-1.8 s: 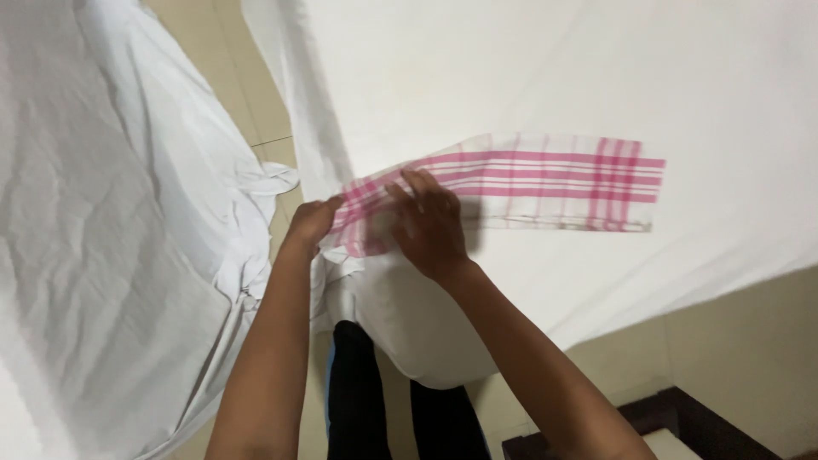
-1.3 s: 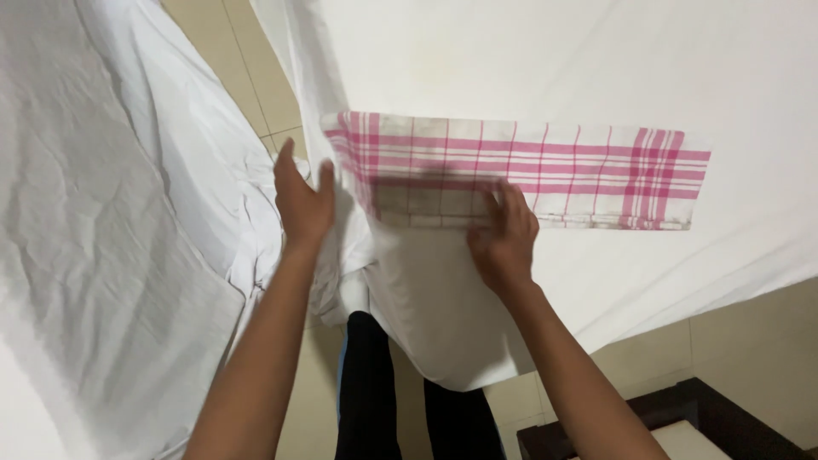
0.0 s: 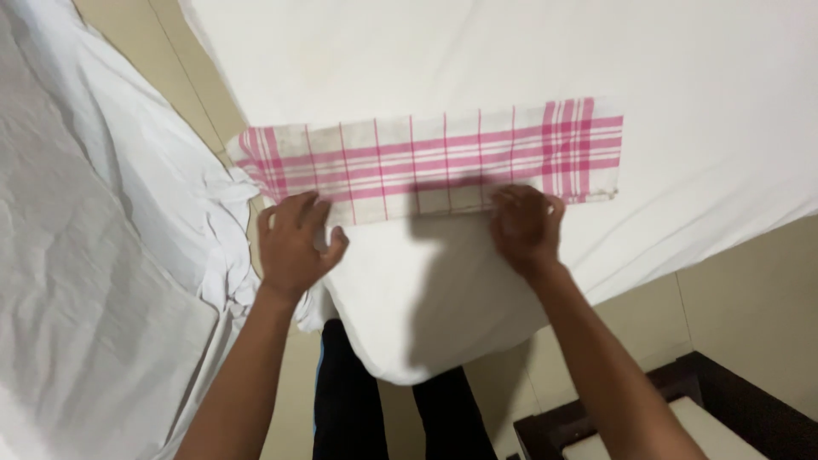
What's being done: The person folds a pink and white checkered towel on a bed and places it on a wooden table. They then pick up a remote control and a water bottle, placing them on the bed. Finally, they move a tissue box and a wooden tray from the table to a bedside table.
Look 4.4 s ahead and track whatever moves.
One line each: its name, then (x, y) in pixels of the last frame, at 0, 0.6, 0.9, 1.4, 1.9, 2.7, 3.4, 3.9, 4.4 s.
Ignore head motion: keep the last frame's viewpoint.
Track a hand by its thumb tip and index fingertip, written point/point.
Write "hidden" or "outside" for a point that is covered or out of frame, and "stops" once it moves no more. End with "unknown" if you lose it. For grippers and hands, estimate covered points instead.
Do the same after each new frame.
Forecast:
pink and white checkered towel: (428, 164) (394, 187) (423, 192) (499, 182) (500, 193) (519, 200) (507, 198) (523, 197) (501, 197)
left hand: (335, 227)/(326, 203) (310, 184)/(281, 139) (245, 179)/(221, 150) (323, 190)/(326, 202) (324, 210)/(323, 204) (378, 227)/(369, 197) (310, 199)/(319, 187) (337, 211)/(334, 160) (412, 220)/(401, 178)
right hand: (499, 208)/(492, 196) (492, 169)/(525, 126) (540, 170)/(572, 128) (402, 238)/(401, 195) (432, 240)/(433, 202) (419, 229)/(442, 194) (348, 228)/(355, 174) (393, 219)/(392, 185) (446, 230)/(456, 200)

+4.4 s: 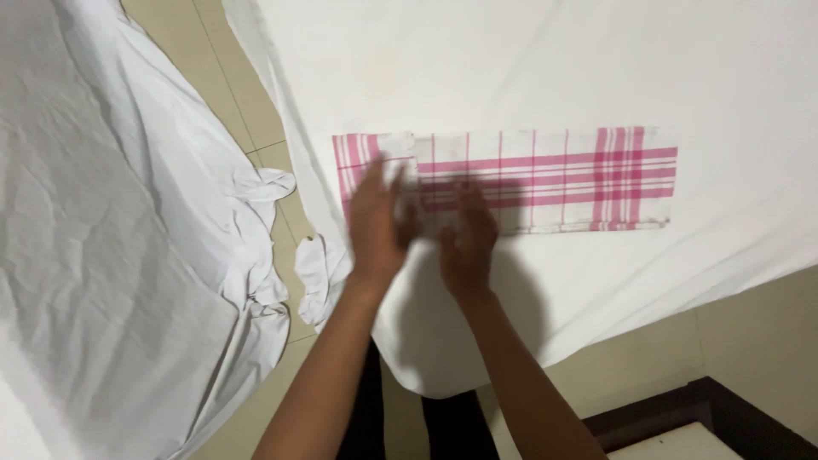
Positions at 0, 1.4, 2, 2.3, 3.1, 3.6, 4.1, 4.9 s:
pink and white checkered towel: (506, 183) (513, 170) (513, 173) (494, 171) (486, 158) (480, 155) (474, 163) (468, 152)
left hand: (414, 206)/(402, 162) (382, 174)/(371, 131) (399, 208)/(379, 179) (443, 225)/(439, 188) (411, 190)/(393, 144) (402, 178)/(389, 138) (390, 193)/(362, 183) (423, 176)/(384, 146)
right hand: (449, 217)/(459, 186) (390, 171)/(394, 122) (444, 231)/(454, 195) (457, 232)/(472, 196) (432, 197)/(425, 162) (436, 179)/(437, 147) (419, 188)/(432, 145) (435, 207)/(462, 159)

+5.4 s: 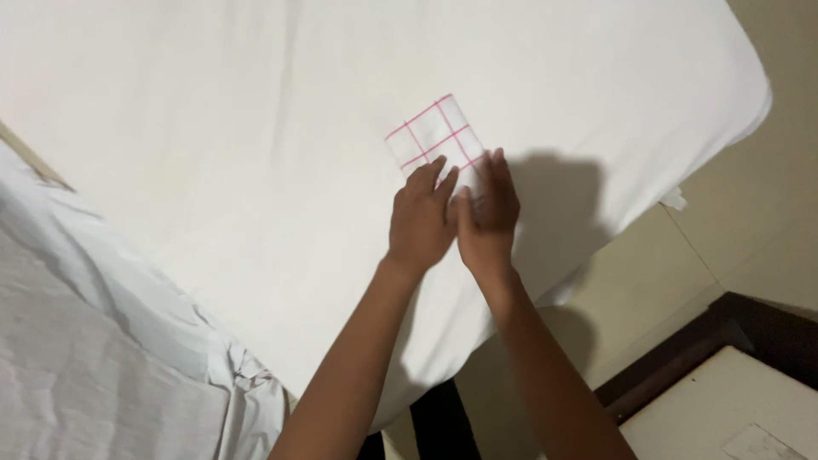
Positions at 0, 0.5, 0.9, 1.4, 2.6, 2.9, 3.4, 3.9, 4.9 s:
pink and white checkered towel: (438, 148) (506, 200) (615, 383) outside outside outside outside outside outside
left hand: (458, 198)/(451, 164) (478, 245)/(461, 181) (573, 369)/(613, 351) outside outside outside outside outside outside
right hand: (471, 190)/(495, 154) (508, 240)/(526, 221) (630, 420)/(631, 382) outside outside outside outside outside outside

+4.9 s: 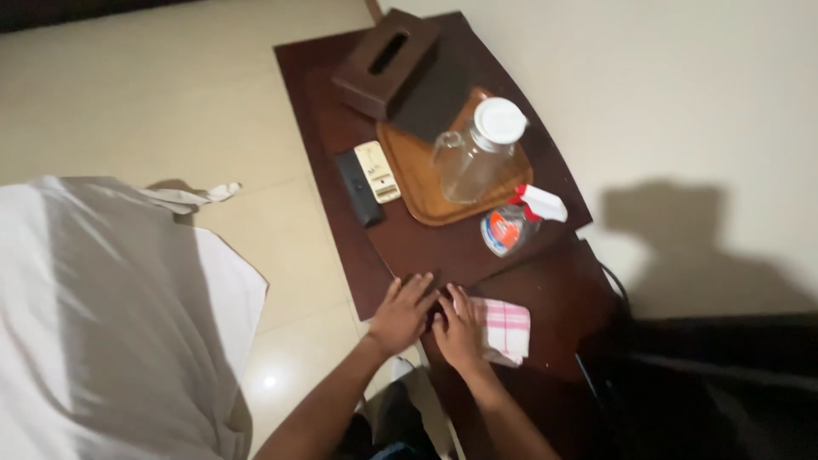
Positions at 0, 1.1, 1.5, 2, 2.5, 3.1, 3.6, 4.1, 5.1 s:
black remote control: (357, 187) (357, 187) (357, 187) (357, 187) (357, 187) (339, 172) (322, 178) (320, 175) (278, 206)
cream remote control: (377, 171) (377, 171) (377, 171) (377, 171) (377, 171) (377, 171) (369, 157) (368, 161) (332, 196)
left hand: (425, 323)/(437, 290) (391, 266)/(377, 223) (381, 262)/(376, 223) (379, 237)/(367, 200) (371, 217)/(345, 169) (360, 205)/(327, 163) (341, 208)/(306, 166) (338, 212)/(306, 169) (307, 249)/(272, 201)
right hand: (439, 316)/(441, 294) (409, 288)/(408, 273) (390, 234)/(371, 203) (379, 214)/(364, 183) (372, 206)/(359, 170) (368, 206)/(364, 169) (373, 195)/(370, 156) (377, 203)/(365, 160) (375, 216)/(345, 189)

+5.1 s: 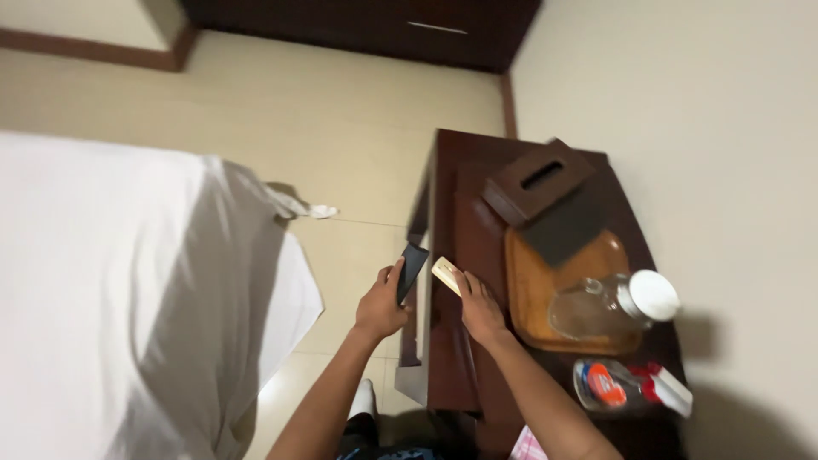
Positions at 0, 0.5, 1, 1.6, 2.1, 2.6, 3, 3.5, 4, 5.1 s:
black remote control: (409, 272) (193, 332) (14, 369) outside outside outside stops
cream remote control: (450, 277) (268, 295) (85, 314) outside outside outside stops
clear pitcher with white lid: (610, 305) (610, 305) (610, 305) (610, 305) (610, 305) (610, 305) (610, 305) (610, 305) (610, 305) (501, 321)
left hand: (405, 312)/(398, 256) (244, 351)/(217, 300) (157, 369)/(111, 329) (103, 410)/(60, 402) (89, 396)/(42, 401) (110, 366)/(74, 354) (196, 284)/(182, 242) (370, 335)/(393, 287) (427, 356)/(464, 318) (466, 333)/(474, 317)
right hand: (471, 306)/(457, 270) (330, 295)/(306, 270) (222, 296)/(183, 279) (165, 327)/(128, 328) (134, 318)/(101, 317) (132, 340)/(105, 314) (213, 268)/(208, 230) (393, 300)/(406, 265) (496, 335)/(543, 320) (496, 311)/(516, 287)

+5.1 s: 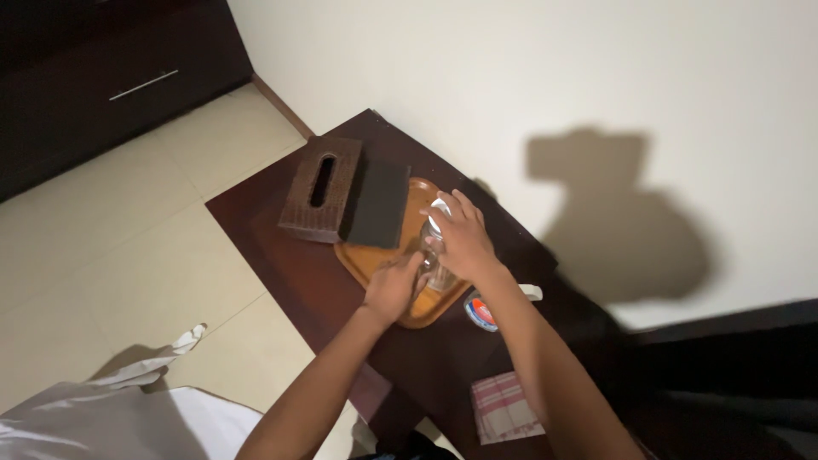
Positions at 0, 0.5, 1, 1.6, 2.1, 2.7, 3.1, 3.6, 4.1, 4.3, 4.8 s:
clear pitcher with white lid: (437, 245) (442, 262) (446, 266) (445, 262) (442, 263) (282, 271) outside outside outside outside hidden
left hand: (426, 276)/(420, 260) (429, 298)/(423, 278) (429, 295)/(426, 273) (416, 298)/(419, 278) (385, 310)/(391, 283) (235, 331)/(220, 294) outside outside outside unknown
right hand: (429, 241)/(424, 212) (434, 258)/(434, 220) (437, 254)/(460, 208) (432, 255)/(449, 218) (418, 295)/(432, 283) (302, 277)/(317, 292) (10, 459)/(73, 432) outside outside outside unknown

